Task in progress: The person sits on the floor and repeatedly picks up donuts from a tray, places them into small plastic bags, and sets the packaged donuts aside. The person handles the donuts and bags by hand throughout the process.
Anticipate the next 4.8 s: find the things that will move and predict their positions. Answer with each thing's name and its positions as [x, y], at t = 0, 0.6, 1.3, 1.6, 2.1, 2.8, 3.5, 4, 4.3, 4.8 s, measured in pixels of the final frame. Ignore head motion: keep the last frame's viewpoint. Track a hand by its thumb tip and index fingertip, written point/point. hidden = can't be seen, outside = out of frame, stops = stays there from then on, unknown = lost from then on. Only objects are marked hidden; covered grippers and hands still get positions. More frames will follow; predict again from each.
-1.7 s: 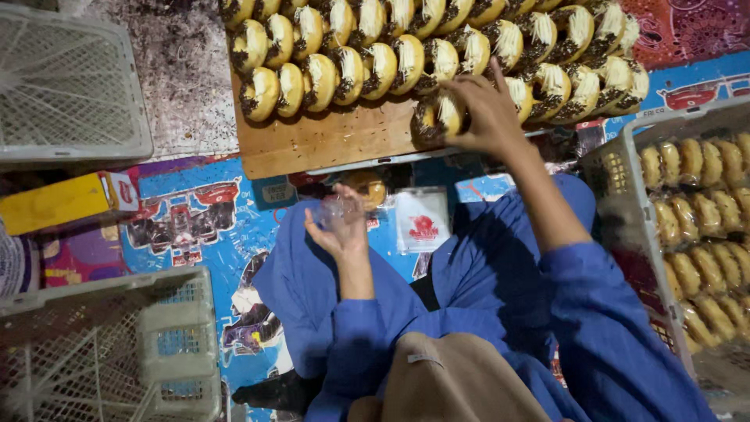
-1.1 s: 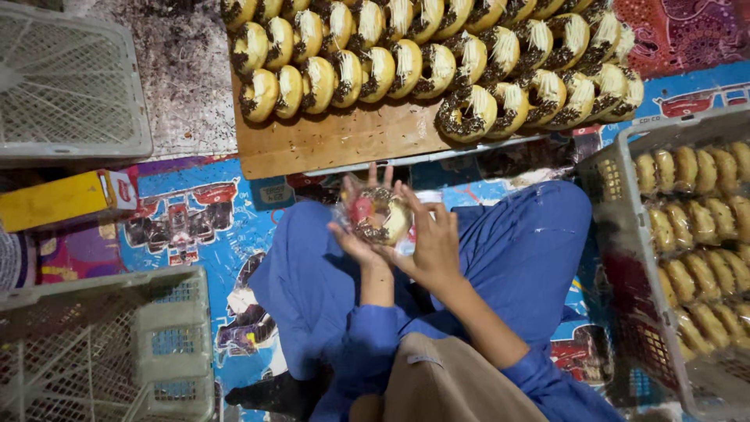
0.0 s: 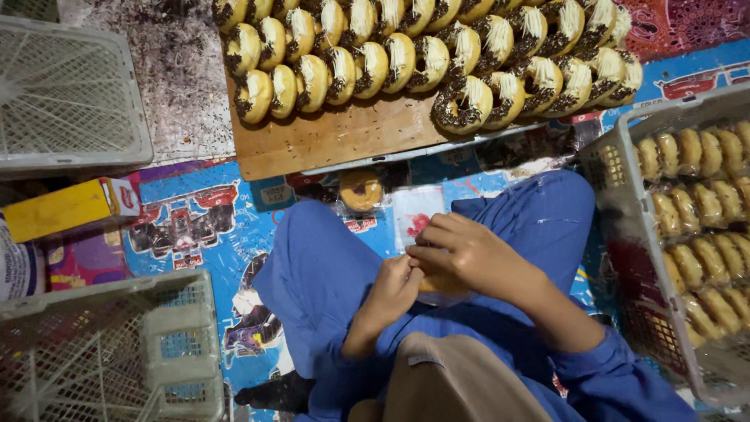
chocolate and cheese topped donut: [441, 282] [403, 280] [354, 223] [395, 248] [378, 283] [341, 254] [356, 191] stops
clear plastic bag with red logo: [441, 290] [403, 285] [354, 225] [392, 258] [380, 285] [341, 256] [356, 191] stops
clear plastic bag with red logo: hidden hidden hidden hidden hidden hidden [421, 223] [464, 192] [472, 184] [397, 203]
left hand: [419, 268]/[424, 269] [393, 264]/[396, 260] [332, 260]/[326, 232] [338, 268]/[341, 247] [344, 253]/[352, 264] [324, 274]/[321, 273] [355, 208]/[345, 191] [472, 234]/[477, 205] [474, 238]/[477, 208] [375, 195]/[390, 183]
right hand: [428, 276]/[416, 253] [416, 271]/[405, 249] [437, 249]/[434, 208] [396, 257]/[396, 225] [398, 229]/[393, 240] [371, 258]/[373, 261] [425, 220]/[427, 216] [454, 226]/[448, 197] [459, 218]/[451, 182] [415, 257]/[411, 217]

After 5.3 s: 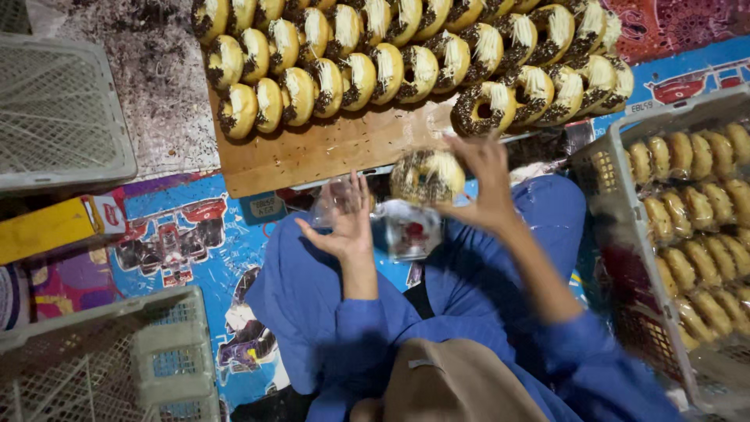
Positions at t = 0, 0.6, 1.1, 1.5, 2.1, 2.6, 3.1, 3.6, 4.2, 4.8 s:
chocolate and cheese topped donut: [427, 179] [374, 219] [409, 307] [424, 316] [329, 235] [382, 280] [370, 291] [366, 290] [317, 273] [345, 272]
clear plastic bag with red logo: [341, 202] [363, 212] [412, 307] [427, 316] [329, 236] [381, 290] [368, 296] [366, 293] [321, 274] [345, 271]
left hand: [294, 219]/[322, 187] [338, 227]/[342, 180] [388, 260]/[400, 252] [407, 275]/[407, 279] [338, 271]/[325, 246] [349, 255]/[360, 250] [344, 261]/[338, 270] [323, 260]/[326, 265] [304, 295]/[301, 302] [319, 285]/[313, 294]
right hand: [431, 206]/[446, 138] [386, 256]/[406, 204] [404, 260]/[404, 254] [420, 283]/[401, 264] [452, 255]/[449, 210] [377, 289]/[382, 243] [414, 236]/[399, 223] [376, 230]/[374, 244] [356, 264]/[360, 262] [381, 284]/[374, 273]

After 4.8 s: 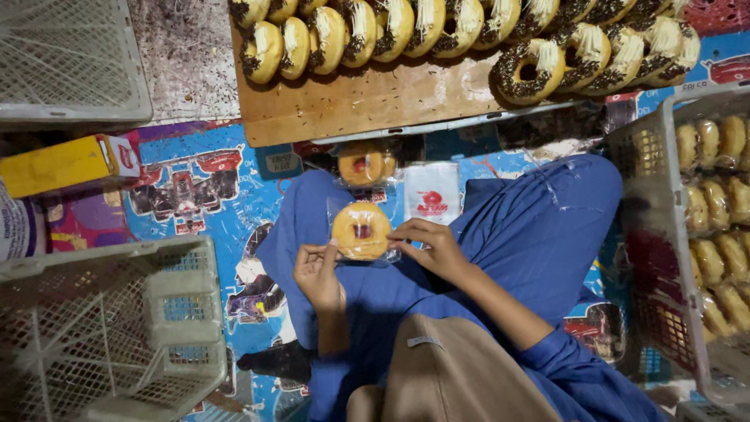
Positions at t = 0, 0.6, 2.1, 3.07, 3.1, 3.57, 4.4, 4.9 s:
chocolate and cheese topped donut: [360, 164] [360, 164] [498, 210] hidden hidden hidden hidden hidden
clear plastic bag with red logo: [360, 164] [360, 164] [500, 213] hidden hidden hidden hidden hidden
chocolate and cheese topped donut: [361, 231] [363, 237] [457, 212] [695, 121] [692, 122] [703, 132] stops
clear plastic bag with red logo: [361, 231] [364, 238] [458, 216] [694, 123] [692, 125] [704, 134] stops
pair of bagged donuts: [388, 165] [388, 165] [388, 165] [382, 163] [381, 164] [386, 163] [464, 249] outside
left hand: [333, 243]/[326, 251] [333, 245]/[326, 252] [448, 231]/[443, 187] [376, 187]/[369, 154] [376, 187]/[369, 155] [377, 187]/[374, 155] [436, 250]/[464, 241] [440, 240]/[463, 233]
right hand: [397, 247]/[390, 235] [504, 184]/[510, 142] [514, 204]/[507, 187] [702, 140]/[715, 149] [712, 144]/[730, 150] [719, 208]/[739, 196] [475, 268]/[470, 213] outside

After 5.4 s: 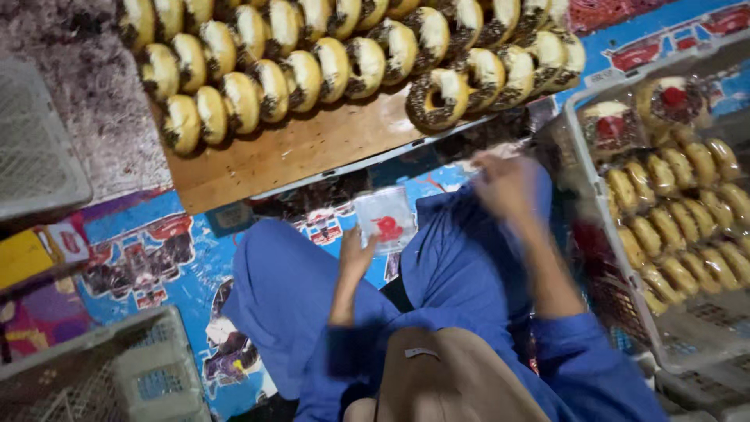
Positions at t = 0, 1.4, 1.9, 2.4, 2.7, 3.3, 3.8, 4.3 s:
chocolate and cheese topped donut: [437, 100] [437, 100] [437, 100] [432, 107] [370, 231] [334, 216] [395, 297] [396, 313]
clear plastic bag with red logo: [386, 222] [383, 231] [397, 213] [317, 216] [318, 217] [321, 215] [394, 303] [395, 319]
left hand: [376, 238]/[358, 225] [383, 222]/[374, 213] [378, 219]/[387, 201] [286, 210]/[304, 200] [289, 219]/[305, 196] [332, 225]/[349, 187] [373, 266]/[375, 258] [382, 290]/[382, 288]
right hand: [490, 165]/[496, 158] [394, 240]/[387, 229] [386, 255]/[379, 211] [436, 133]/[429, 64] [368, 255]/[381, 182] [353, 256]/[354, 209] [379, 288]/[366, 276] [388, 303]/[370, 286]

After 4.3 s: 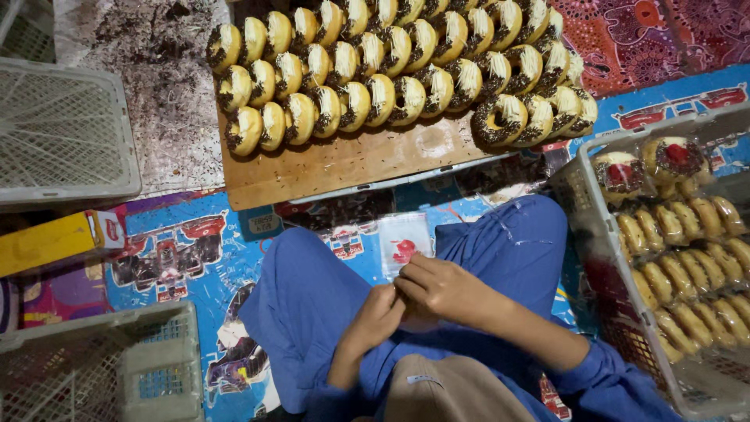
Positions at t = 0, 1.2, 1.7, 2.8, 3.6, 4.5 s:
chocolate and cheese topped donut: [417, 316] [343, 247] [392, 274] [383, 312] [348, 247] [350, 220]
clear plastic bag with red logo: [417, 320] [342, 244] [387, 275] [380, 310] [349, 247] [350, 221]
clear plastic bag with red logo: hidden hidden hidden hidden [403, 249] [451, 213]
left hand: [404, 296]/[404, 294] [332, 265]/[322, 241] [342, 244]/[362, 227] [357, 281]/[366, 282] [326, 259]/[321, 263] [460, 253]/[458, 230]
right hand: [415, 298]/[401, 278] [467, 241]/[463, 192] [387, 287]/[392, 235] [399, 271]/[377, 272] [402, 244]/[406, 239] [436, 232]/[432, 200]

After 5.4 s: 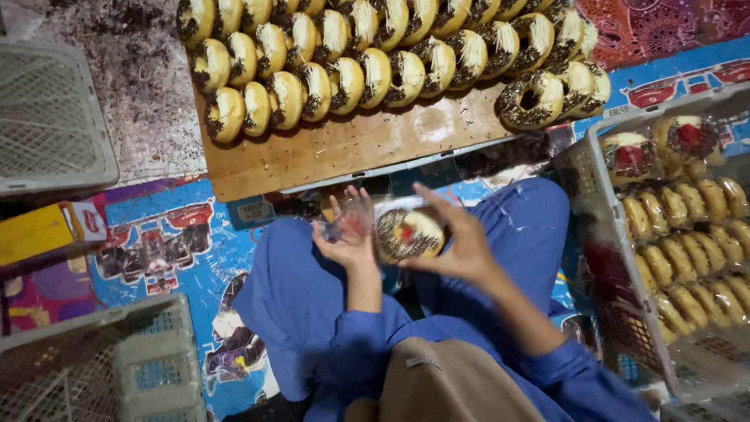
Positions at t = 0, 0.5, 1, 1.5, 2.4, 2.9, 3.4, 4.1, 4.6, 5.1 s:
chocolate and cheese topped donut: [410, 236] [403, 242] [374, 241] [361, 237] [431, 311] [350, 266] [375, 289] [376, 294] [327, 277] [339, 212]
clear plastic bag with red logo: [348, 219] [350, 229] [354, 228] [348, 235] [431, 313] [347, 265] [374, 295] [379, 293] [327, 277] [339, 213]
left hand: [312, 223]/[331, 197] [331, 249]/[324, 205] [322, 250]/[316, 198] [357, 262]/[368, 188] [407, 280]/[416, 272] [333, 265]/[336, 242] [336, 276]/[345, 262] [330, 269]/[335, 269] [304, 288]/[302, 296] [325, 211]/[319, 205]
right hand: [410, 258]/[423, 180] [392, 262]/[421, 183] [361, 271]/[388, 195] [377, 267]/[412, 211] [409, 283]/[400, 266] [499, 190]/[503, 191] [375, 280]/[378, 259] [387, 236]/[384, 248] [359, 267]/[361, 274] [400, 218]/[402, 211]

